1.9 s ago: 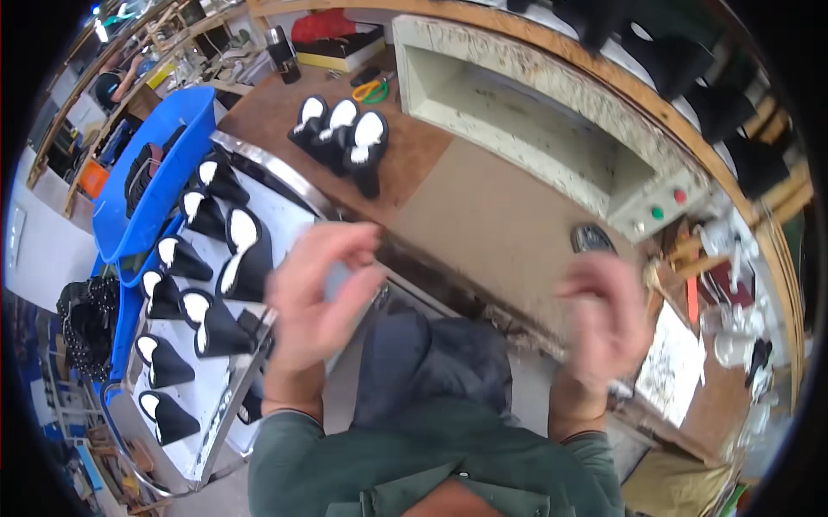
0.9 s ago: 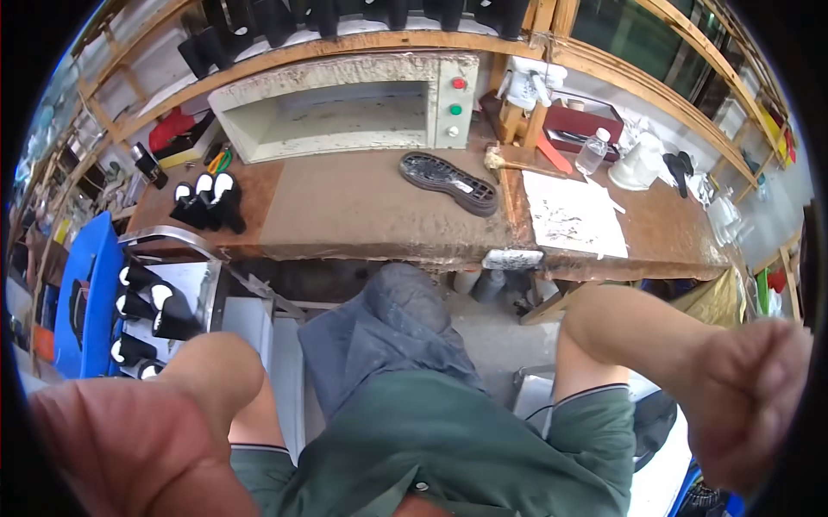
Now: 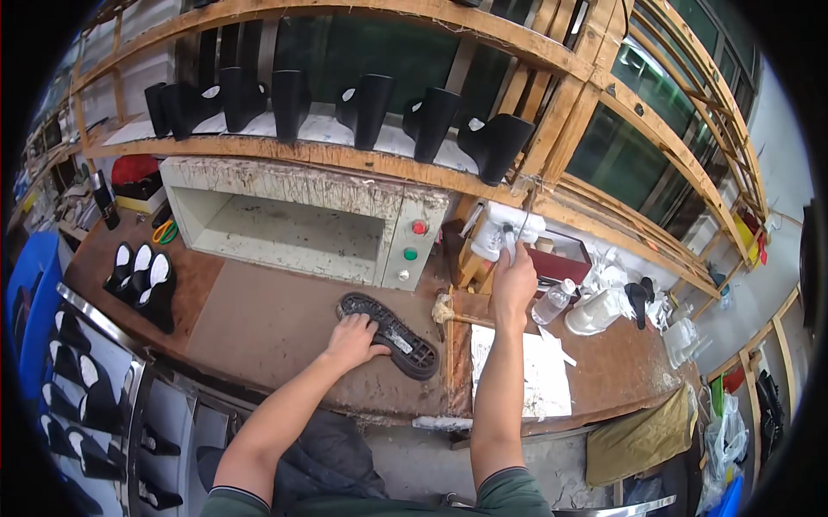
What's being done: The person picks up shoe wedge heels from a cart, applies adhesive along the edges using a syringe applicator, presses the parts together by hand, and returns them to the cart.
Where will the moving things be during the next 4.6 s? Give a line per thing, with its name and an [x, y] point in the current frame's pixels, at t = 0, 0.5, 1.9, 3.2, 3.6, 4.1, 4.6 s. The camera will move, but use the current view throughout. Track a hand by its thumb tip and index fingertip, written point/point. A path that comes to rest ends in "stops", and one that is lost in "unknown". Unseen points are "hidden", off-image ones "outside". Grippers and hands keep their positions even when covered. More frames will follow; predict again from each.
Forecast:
syringe glue applicator: [510, 243] [364, 378] [184, 491] [278, 353] [266, 356] [273, 351] [277, 355]
black wedge heel: [97, 394] [97, 394] [97, 394] [97, 394] [95, 405] [96, 456] [96, 456]
black wedge heel: [93, 462] [93, 462] [93, 462] [92, 483] stops
left hand: [385, 350]/[374, 326] [342, 389]/[340, 348] [140, 468]/[152, 465] [115, 492]/[97, 483] [108, 415]/[91, 430] [139, 453]/[114, 463] [67, 360]/[67, 360]
right hand: [504, 250]/[518, 244] [381, 406]/[378, 374] [220, 508]/[206, 489] [275, 367]/[274, 347] [266, 370]/[264, 351] [272, 366]/[271, 346] [274, 367]/[275, 348]

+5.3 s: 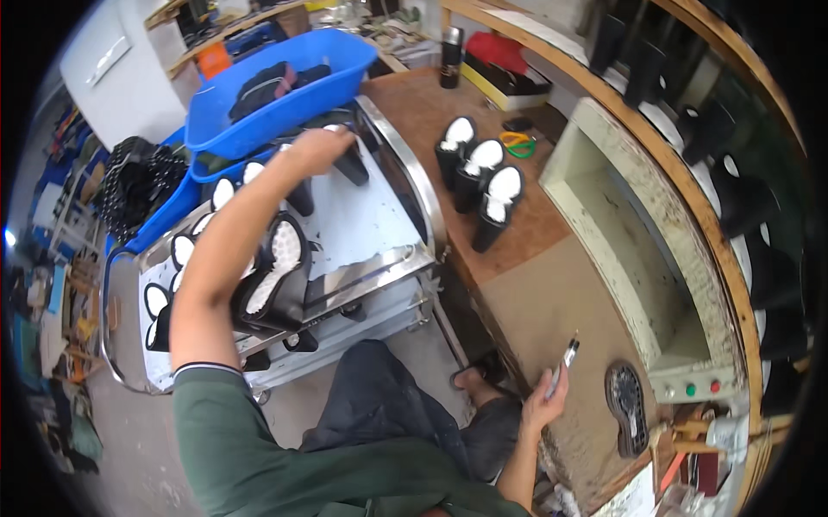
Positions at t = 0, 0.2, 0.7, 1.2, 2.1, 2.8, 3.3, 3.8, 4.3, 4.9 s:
syringe glue applicator: [563, 366] [568, 364] [567, 392] [559, 420] [626, 386] [621, 378] [559, 391] [548, 382] stops
black wedge heel: [345, 153] [353, 183] [467, 455] [450, 501] [484, 361] [469, 377] [464, 394] [462, 395] [453, 399] [452, 380]
dark rubber shoe sole: [626, 407] [626, 407] [626, 407] [626, 407] [625, 406] [603, 365] stops
left hand: [326, 160]/[346, 142] [320, 198]/[328, 152] [465, 476]/[450, 437] outside/[490, 490] [476, 395]/[480, 359] [479, 397]/[485, 359] [479, 403]/[476, 360] [482, 406]/[475, 359] [472, 403]/[478, 370] [477, 410]/[486, 370]
right hand: [549, 375]/[564, 364] [550, 373]/[562, 365] [556, 431]/[566, 401] [555, 450]/[563, 432] [606, 403]/[615, 393] [615, 383]/[627, 369] [562, 405]/[573, 389] [554, 391]/[561, 381] [562, 390]/[566, 381] [561, 400]/[563, 386]

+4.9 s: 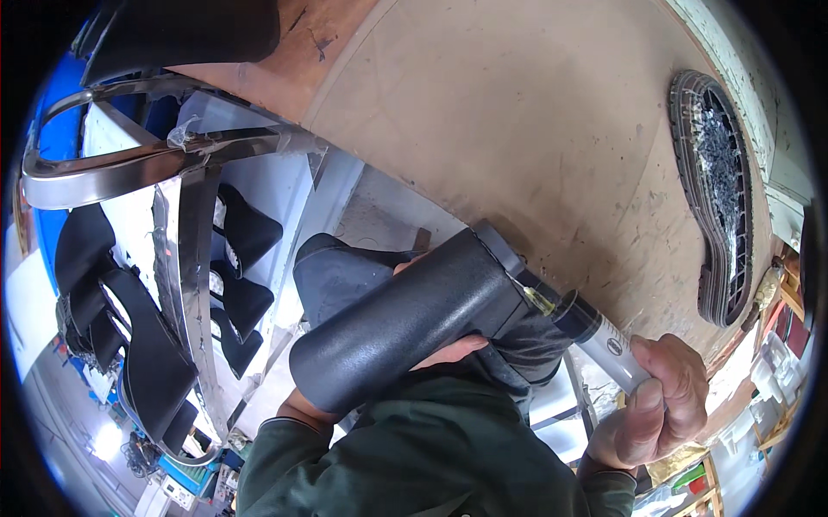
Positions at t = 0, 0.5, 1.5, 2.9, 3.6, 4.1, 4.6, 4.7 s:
syringe glue applicator: [604, 341] [593, 340] [589, 356] [601, 421] [597, 439] [609, 400] [631, 489] [619, 483]
black wedge heel: [404, 321] [392, 303] [396, 297] [452, 311] [466, 321] [477, 360] [454, 489] [470, 451]
left hand: [478, 344]/[465, 258] [458, 364]/[456, 277] [457, 374]/[458, 294] [437, 358]/[449, 284] [408, 330]/[455, 283] [415, 357]/[503, 317] [438, 465]/[470, 413] [452, 421]/[385, 435]
right hand: [635, 392]/[647, 336] [622, 385]/[632, 333] [618, 382]/[623, 347] [620, 444]/[628, 416] [612, 464]/[614, 434] [602, 427]/[616, 407] [483, 469]/outside [480, 461]/[542, 509]

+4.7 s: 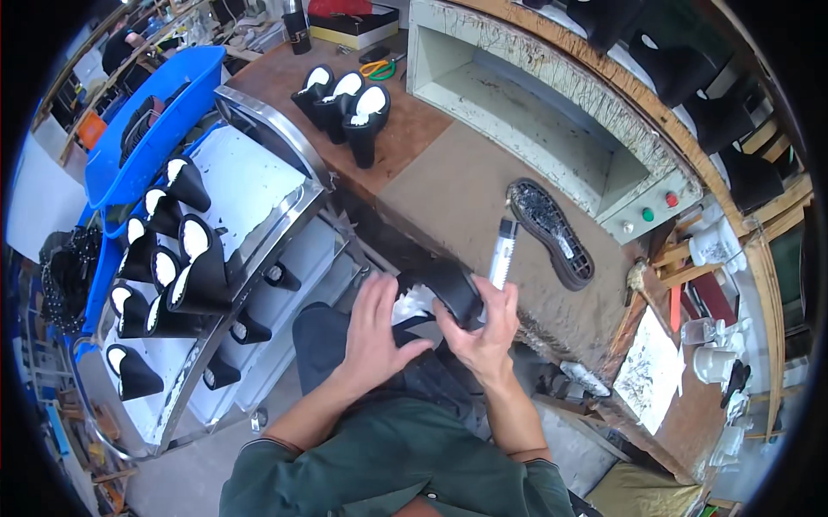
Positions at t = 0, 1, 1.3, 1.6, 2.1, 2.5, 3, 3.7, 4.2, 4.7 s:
syringe glue applicator: [501, 256] [511, 262] [478, 263] [476, 261] [480, 258] [486, 268] [487, 275] [490, 296] [499, 314] [509, 327]
black wedge heel: [437, 292] [438, 290] [436, 295] [436, 294] [436, 296] [427, 299] [410, 284] [407, 280] [413, 282] [418, 287]
left hand: [423, 332]/[398, 282] [437, 312]/[406, 271] [435, 312]/[406, 273] [433, 312]/[406, 271] [434, 319]/[410, 273] [434, 332]/[417, 283] [433, 324]/[426, 292] [425, 321]/[419, 287] [420, 298]/[415, 290] [412, 284]/[412, 282]
right hand: [444, 307]/[476, 278] [531, 282]/[536, 270] [492, 286]/[497, 270] [491, 286]/[496, 269] [505, 280]/[504, 262] [515, 285]/[509, 273] [513, 299]/[508, 277] [516, 321]/[511, 298] [526, 338]/[520, 314] [534, 351]/[529, 329]

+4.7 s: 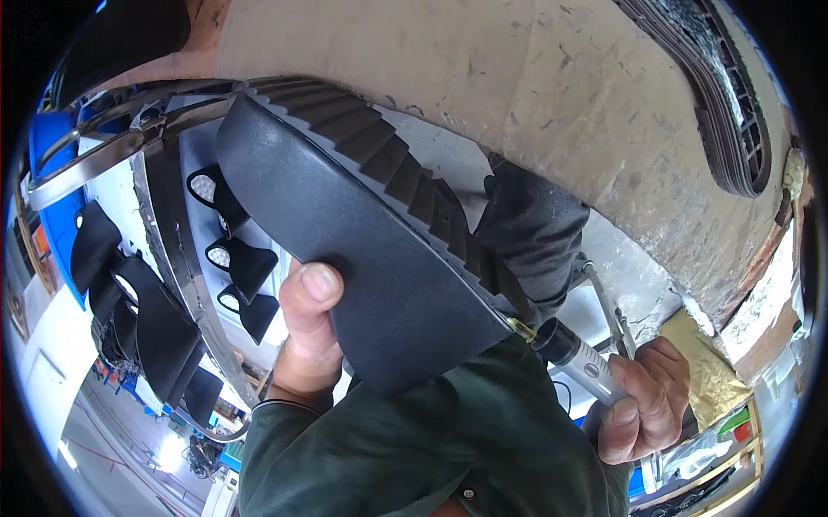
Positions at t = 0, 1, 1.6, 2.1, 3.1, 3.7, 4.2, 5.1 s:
syringe glue applicator: [582, 363] [704, 288] [751, 139] stops
black wedge heel: [369, 239] [343, 229] [441, 393] [399, 381] [335, 475] [344, 492] [352, 476] [350, 482]
left hand: [333, 286]/[366, 204] [403, 322]/[370, 230] [419, 405]/[339, 420] [389, 411]/[312, 411] [229, 489]/[268, 491] [258, 479]/[318, 490] [280, 448]/[347, 443] [250, 471]/[318, 458]
right hand: [616, 402]/[626, 354] [695, 340]/[716, 289] outside [574, 512]/[647, 491] [427, 516]/outside outside outside outside

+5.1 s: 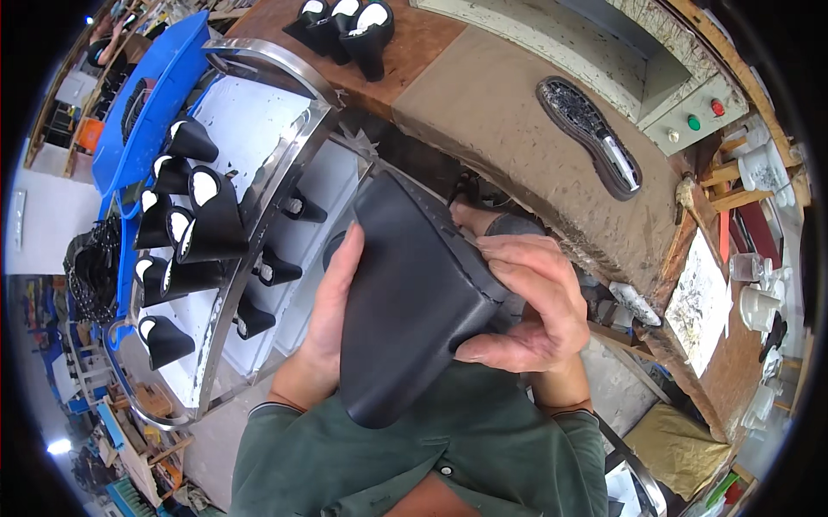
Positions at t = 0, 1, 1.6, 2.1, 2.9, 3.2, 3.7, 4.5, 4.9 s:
black wedge heel: [414, 297] [427, 287] [430, 281] [441, 280] [202, 131] [209, 89] [216, 81] stops
black wedge heel: [193, 141] [193, 141] [193, 141] [193, 141] [193, 141] [193, 141] [201, 144] [392, 202] [463, 183]
left hand: [356, 229]/[426, 224] [393, 266]/[435, 259] [400, 273]/[444, 255] [409, 269]/[451, 255] [203, 119]/[214, 116] [210, 67]/[214, 76] [199, 86]/[188, 103] [367, 216]/[410, 194] [480, 238]/[476, 186]
right hand: [450, 354]/[496, 268] [468, 373]/[519, 296] [470, 377]/[532, 300] [479, 373]/[543, 295] [503, 174]/[512, 159] [489, 151]/[501, 145] [484, 149]/[501, 142] [472, 149]/[426, 129] [527, 170]/[526, 139]

